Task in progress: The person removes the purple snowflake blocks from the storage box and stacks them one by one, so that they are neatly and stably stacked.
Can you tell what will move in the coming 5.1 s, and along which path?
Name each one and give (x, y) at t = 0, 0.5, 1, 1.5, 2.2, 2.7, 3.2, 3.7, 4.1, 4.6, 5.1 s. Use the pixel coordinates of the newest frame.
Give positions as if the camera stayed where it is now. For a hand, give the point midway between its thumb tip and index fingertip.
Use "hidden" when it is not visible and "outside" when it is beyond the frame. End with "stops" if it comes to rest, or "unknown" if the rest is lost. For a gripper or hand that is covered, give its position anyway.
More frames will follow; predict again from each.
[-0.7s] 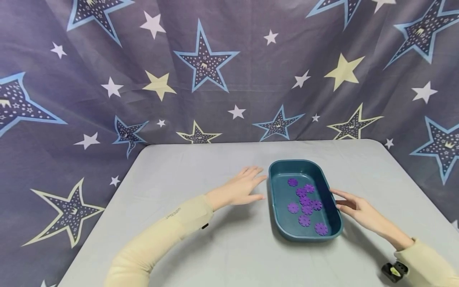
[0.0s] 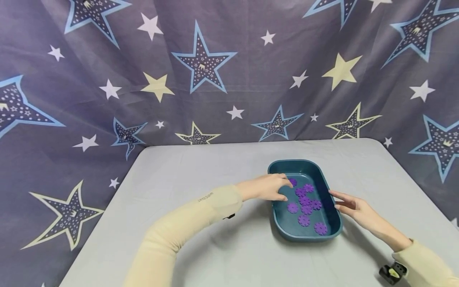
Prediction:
purple snowflake block: (293, 207) (293, 207) (293, 207) (294, 209) (294, 209) (292, 208) (291, 206) (290, 200) (288, 194) (275, 188) (257, 182)
left hand: (285, 193) (289, 199) (289, 204) (288, 206) (289, 207) (288, 208) (287, 202) (285, 195) (282, 189) (270, 183) (251, 178)

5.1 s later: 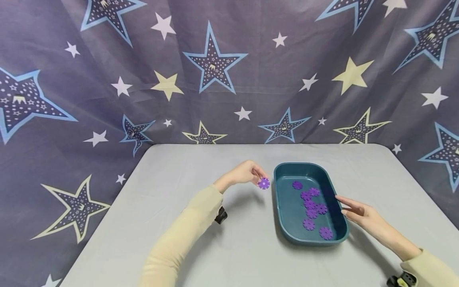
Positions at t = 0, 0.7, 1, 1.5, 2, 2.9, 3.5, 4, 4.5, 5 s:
purple snowflake block: (264, 183) (244, 185) (239, 188) (236, 192) (235, 195) stops
left hand: (258, 179) (238, 182) (234, 185) (231, 189) (230, 191) (231, 192) (231, 192) (238, 184) (251, 180) (263, 177)

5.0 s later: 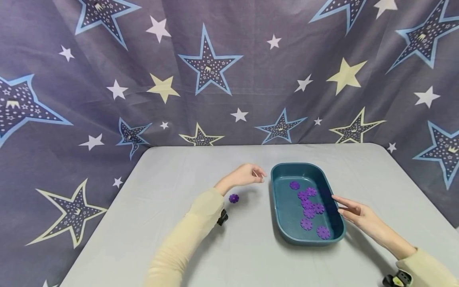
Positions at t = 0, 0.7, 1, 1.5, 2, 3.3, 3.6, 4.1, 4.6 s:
left hand: (260, 178) (277, 176) (285, 178) (291, 183) (292, 186) stops

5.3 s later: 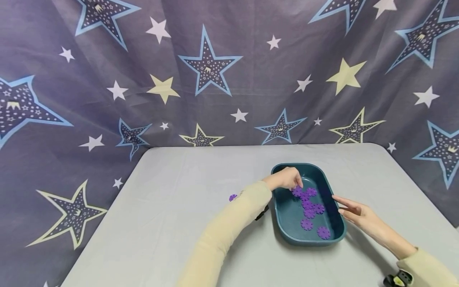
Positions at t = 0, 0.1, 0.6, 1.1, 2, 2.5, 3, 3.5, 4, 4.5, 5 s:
purple snowflake block: (297, 191) (297, 191) (292, 183) (278, 181) (250, 186) (239, 192) (235, 195) stops
left hand: (292, 186) (292, 186) (288, 178) (273, 177) (245, 182) (234, 187) (232, 190) (230, 192) stops

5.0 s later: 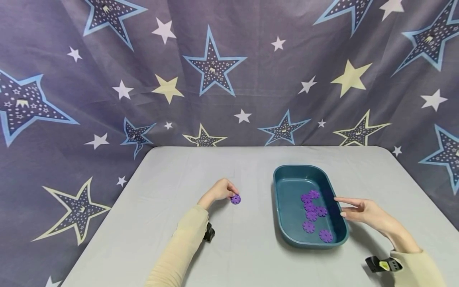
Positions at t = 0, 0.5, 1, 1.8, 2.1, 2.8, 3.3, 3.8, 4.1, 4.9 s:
left hand: (231, 194) (236, 191) (259, 186) (295, 201) (301, 209) (306, 224) (304, 225) (304, 227) (303, 228) (299, 225)

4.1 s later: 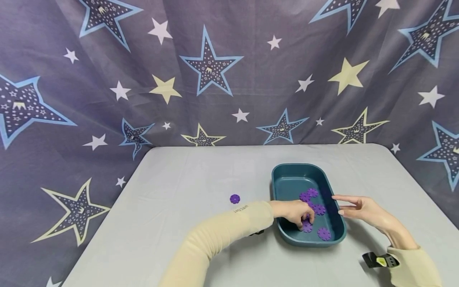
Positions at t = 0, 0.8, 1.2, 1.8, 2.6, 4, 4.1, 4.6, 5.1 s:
purple snowflake block: (306, 226) (303, 228) (302, 227) (303, 216) (287, 196) (245, 190) (244, 191) (237, 193) (235, 195)
left hand: (301, 226) (297, 224) (298, 221) (297, 211) (283, 192) (239, 187) (237, 187) (232, 189) (231, 191)

